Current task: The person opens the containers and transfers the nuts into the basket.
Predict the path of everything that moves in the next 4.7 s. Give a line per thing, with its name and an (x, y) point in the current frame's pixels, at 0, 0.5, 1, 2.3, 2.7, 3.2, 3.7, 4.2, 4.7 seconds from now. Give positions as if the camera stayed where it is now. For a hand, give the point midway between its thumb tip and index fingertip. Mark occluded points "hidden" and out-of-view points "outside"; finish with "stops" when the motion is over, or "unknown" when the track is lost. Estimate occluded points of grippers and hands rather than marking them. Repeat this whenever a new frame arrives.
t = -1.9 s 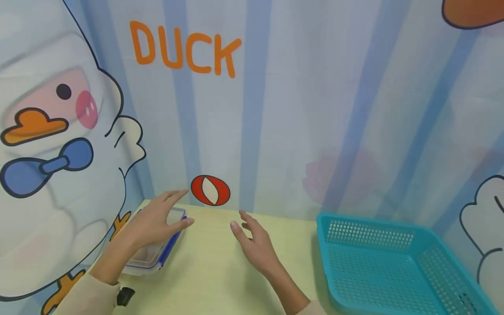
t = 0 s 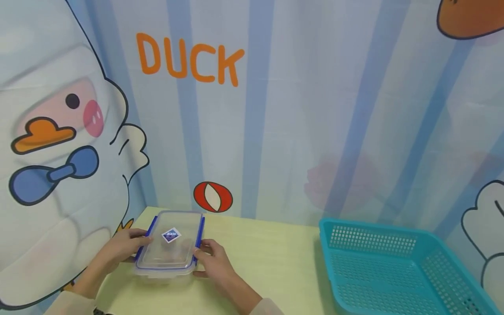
clear plastic container with blue latches: (169, 249) (208, 247) (236, 251) (253, 259) stops
clear lid with blue rim: (171, 239) (208, 236) (235, 241) (253, 249) stops
left hand: (158, 230) (193, 227) (218, 231) (233, 234) stops
right hand: (199, 238) (234, 235) (259, 241) (277, 241) (274, 238) (272, 237) (272, 237) (272, 236) (277, 236)

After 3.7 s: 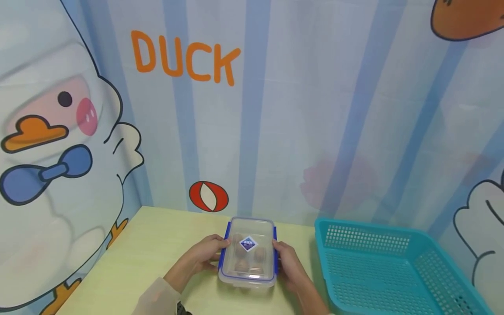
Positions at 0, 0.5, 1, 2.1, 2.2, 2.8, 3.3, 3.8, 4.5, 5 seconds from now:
right hand: (268, 237) (268, 236) (273, 236) (264, 234) (265, 234) (264, 234) (265, 234) (265, 235) (271, 242) (276, 244)

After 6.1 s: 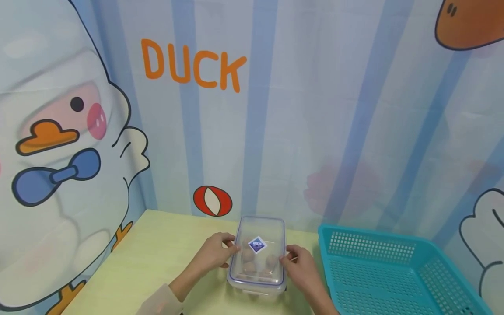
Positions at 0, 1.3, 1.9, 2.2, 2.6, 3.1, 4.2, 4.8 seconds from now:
clear lid with blue rim: (257, 249) (216, 215) (211, 206) (203, 224) (191, 234) (173, 246) (178, 258) (178, 258)
left hand: (238, 237) (196, 198) (189, 192) (186, 198) (174, 216) (158, 227) (165, 243) (164, 243)
right hand: (280, 244) (243, 221) (241, 214) (235, 224) (222, 231) (207, 241) (207, 255) (202, 254)

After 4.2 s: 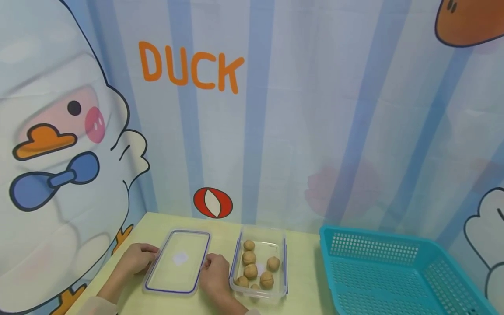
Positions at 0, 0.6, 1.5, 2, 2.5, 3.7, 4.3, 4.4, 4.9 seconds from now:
left hand: (165, 246) (165, 245) (217, 228) (238, 230) (241, 234) stops
right hand: (207, 257) (202, 257) (236, 244) (246, 241) (248, 247) (247, 252) (248, 249) (249, 248) (256, 241)

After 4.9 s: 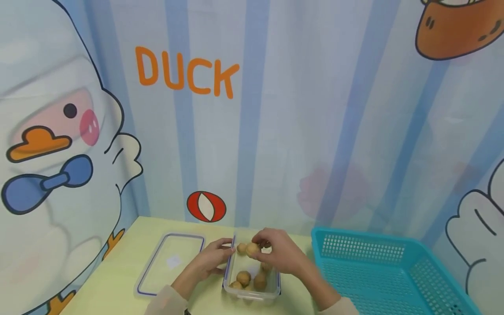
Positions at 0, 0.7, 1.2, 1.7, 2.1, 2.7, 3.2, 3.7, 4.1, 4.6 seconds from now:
walnut: (252, 250) (320, 228) (329, 230) (326, 236) (360, 292) stops
right hand: (250, 243) (313, 223) (321, 224) (318, 230) (318, 230) (273, 216) (247, 227) (245, 240) (246, 245) (248, 237)

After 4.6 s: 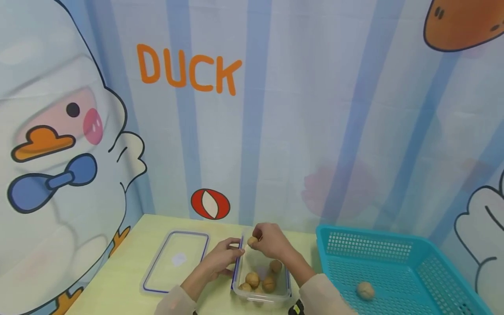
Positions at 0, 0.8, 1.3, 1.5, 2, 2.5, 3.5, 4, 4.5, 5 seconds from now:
walnut: (253, 242) (316, 218) (334, 229) (334, 236) (420, 300) (420, 300) (420, 300) (420, 300) (420, 300) hidden
walnut: (252, 279) (252, 279) (252, 279) (252, 279) (252, 279) (252, 279) (251, 279) (250, 279) (263, 254) (305, 233)
right hand: (252, 235) (309, 214) (325, 224) (325, 231) (325, 232) (291, 227) (250, 267) (250, 270) (260, 248) (297, 228)

